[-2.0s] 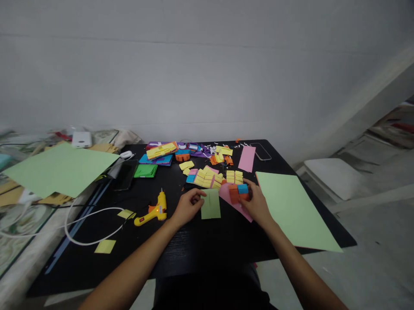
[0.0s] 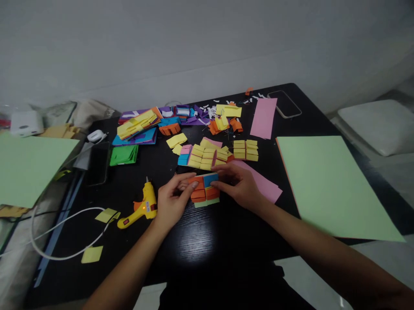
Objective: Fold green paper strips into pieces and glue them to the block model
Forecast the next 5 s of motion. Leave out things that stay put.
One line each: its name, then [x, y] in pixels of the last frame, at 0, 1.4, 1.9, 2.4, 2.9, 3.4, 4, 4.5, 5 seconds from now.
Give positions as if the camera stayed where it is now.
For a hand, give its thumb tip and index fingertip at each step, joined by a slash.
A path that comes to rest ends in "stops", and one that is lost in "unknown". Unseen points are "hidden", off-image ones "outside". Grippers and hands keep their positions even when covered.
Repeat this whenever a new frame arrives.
light green paper strip: [207, 201] [207, 204] [210, 194] [211, 184] [201, 193] [202, 195] [206, 214] [208, 228] [207, 219]
orange and blue paper block model with pink back: [204, 188] [204, 188] [208, 178] [197, 186] [200, 192] [202, 194] [203, 197] [204, 206] [203, 209]
left hand: [196, 183]/[195, 174] [197, 181]/[191, 175] [202, 184]/[195, 179] [189, 177]/[192, 174] [193, 179]/[190, 179] [198, 182]/[194, 175] [198, 182]/[195, 181] [202, 193]/[197, 192] [196, 212]/[198, 216]
right hand: [210, 185]/[210, 171] [210, 186]/[212, 174] [214, 176]/[218, 167] [214, 174]/[210, 171] [211, 183]/[203, 176] [209, 187]/[204, 176] [208, 188]/[205, 179] [224, 208]/[201, 207] [219, 217]/[212, 214]

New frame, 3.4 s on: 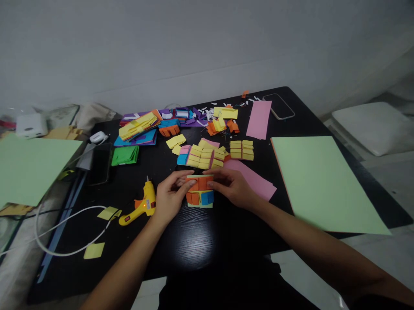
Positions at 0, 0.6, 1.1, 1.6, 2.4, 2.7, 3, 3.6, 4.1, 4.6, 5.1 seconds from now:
light green paper strip: [201, 192] [204, 210] [205, 223] [205, 215] [202, 212] [202, 212] [204, 212] [207, 218] stops
orange and blue paper block model with pink back: [200, 191] [202, 194] [202, 202] [201, 206] hidden hidden hidden hidden hidden hidden hidden
left hand: [196, 180]/[193, 173] [197, 180]/[194, 179] [200, 190]/[196, 190] [195, 208]/[196, 213] [202, 219]/[201, 214] [202, 217]/[202, 215] [202, 219]/[202, 216] [203, 219]/[204, 217] [202, 219]/[203, 217] [196, 220]/[202, 217] [201, 220]/[203, 218]
right hand: [207, 184]/[202, 174] [206, 185]/[203, 177] [221, 204]/[199, 202] [217, 213]/[210, 210] [213, 213]/[205, 208] [213, 213]/[205, 210] [214, 215]/[207, 207] [222, 213]/[211, 210] [219, 223]/[210, 212] [221, 234]/[209, 214] [218, 221]/[211, 205]

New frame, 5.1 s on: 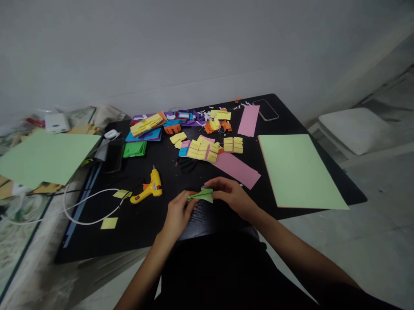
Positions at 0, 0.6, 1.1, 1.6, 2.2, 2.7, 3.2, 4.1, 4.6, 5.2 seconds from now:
light green paper strip: [202, 195] [202, 204] [206, 212] [208, 217] [207, 218] [207, 212] stops
orange and blue paper block model with pink back: hidden [207, 189] [206, 191] [203, 198] [204, 200] hidden hidden hidden hidden hidden
left hand: [197, 199]/[200, 198] [190, 207]/[204, 196] [197, 198]/[200, 196] [194, 202]/[202, 199] [197, 206]/[204, 199] [196, 197]/[197, 213] [195, 190]/[198, 202] [200, 196]/[203, 188] [201, 198]/[205, 195] [200, 198]/[205, 196]
right hand: [211, 196]/[205, 185] [210, 198]/[202, 192] [211, 196]/[202, 192] [212, 198]/[203, 196] [212, 203]/[203, 197] [210, 197]/[206, 194] [212, 196]/[205, 188] [210, 193]/[202, 183] [207, 198]/[202, 185] [208, 196]/[202, 191]

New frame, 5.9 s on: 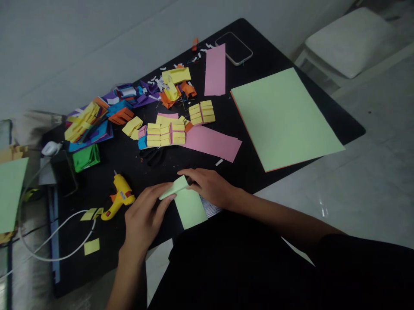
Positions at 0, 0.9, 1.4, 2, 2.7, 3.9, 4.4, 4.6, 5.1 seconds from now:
light green paper strip: [188, 203] [188, 204] [189, 206] [189, 206] [188, 209] [187, 205] [173, 210] [173, 206] [153, 205]
left hand: [172, 195]/[173, 187] [177, 194]/[181, 186] [179, 194]/[184, 188] [180, 195]/[187, 186] [180, 194]/[184, 191] [173, 196]/[163, 177] [159, 192]/[156, 189] [155, 189]/[152, 186] [123, 182]/[113, 173]
right hand: [187, 185]/[175, 175] [189, 183]/[176, 173] [188, 183]/[176, 173] [190, 182]/[177, 177] [184, 195]/[177, 190] [191, 185]/[177, 170] [187, 186]/[172, 183] [181, 186]/[174, 178] [209, 147]/[201, 140]

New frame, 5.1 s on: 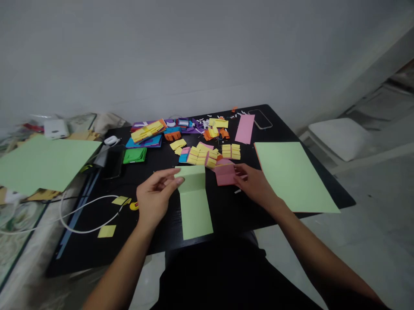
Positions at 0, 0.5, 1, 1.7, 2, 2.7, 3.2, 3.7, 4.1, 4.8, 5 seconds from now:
light green paper strip: [195, 201] [194, 160] [176, 167] [173, 174] [173, 173] [172, 173] [172, 173] [172, 173] [170, 174] [174, 180] [173, 178]
orange and blue paper block model with pink back: [224, 175] [213, 166] stops
left hand: [182, 177]/[178, 169] [181, 131]/[180, 126] [183, 137]/[183, 139] [186, 141]/[187, 143] [186, 141]/[187, 142] [186, 143]/[187, 140] [186, 143]/[187, 139] [185, 144]/[189, 144] [184, 142]/[184, 142] [186, 142]/[186, 139] [181, 137]/[181, 140]
right hand: [235, 175]/[230, 169] [194, 132]/[189, 129] [192, 138]/[193, 139] [191, 135]/[189, 136] [190, 136]/[187, 137] [188, 136]/[187, 138] [188, 137]/[187, 138] [190, 137]/[189, 140] [189, 135]/[190, 140] [185, 142]/[185, 146] [187, 141]/[187, 146]

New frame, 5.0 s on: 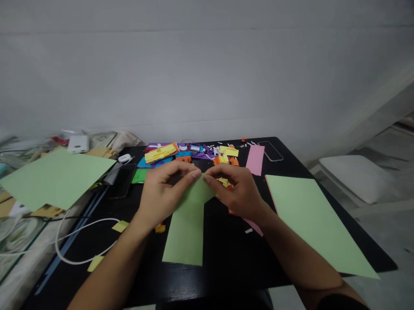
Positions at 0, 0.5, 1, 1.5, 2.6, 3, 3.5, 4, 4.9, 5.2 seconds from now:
light green paper strip: [188, 217] [191, 208] [194, 215] [184, 224] [203, 190] [209, 172] [211, 164] [208, 169] [202, 161] [201, 162]
left hand: [200, 172]/[199, 174] [189, 161]/[186, 165] [199, 173]/[199, 175] [193, 166]/[190, 171] [190, 168]/[190, 158] [198, 184]/[206, 195] [184, 163]/[182, 156] [206, 175]/[203, 170] [198, 165]/[187, 154] [191, 161]/[181, 145]
right hand: [205, 177]/[204, 181] [216, 169]/[215, 175] [215, 174]/[214, 178] [214, 177]/[210, 165] [209, 178]/[207, 171] [229, 156]/[219, 155] [222, 164]/[223, 155] [210, 174]/[218, 149] [218, 164]/[215, 144] [218, 175]/[210, 162]

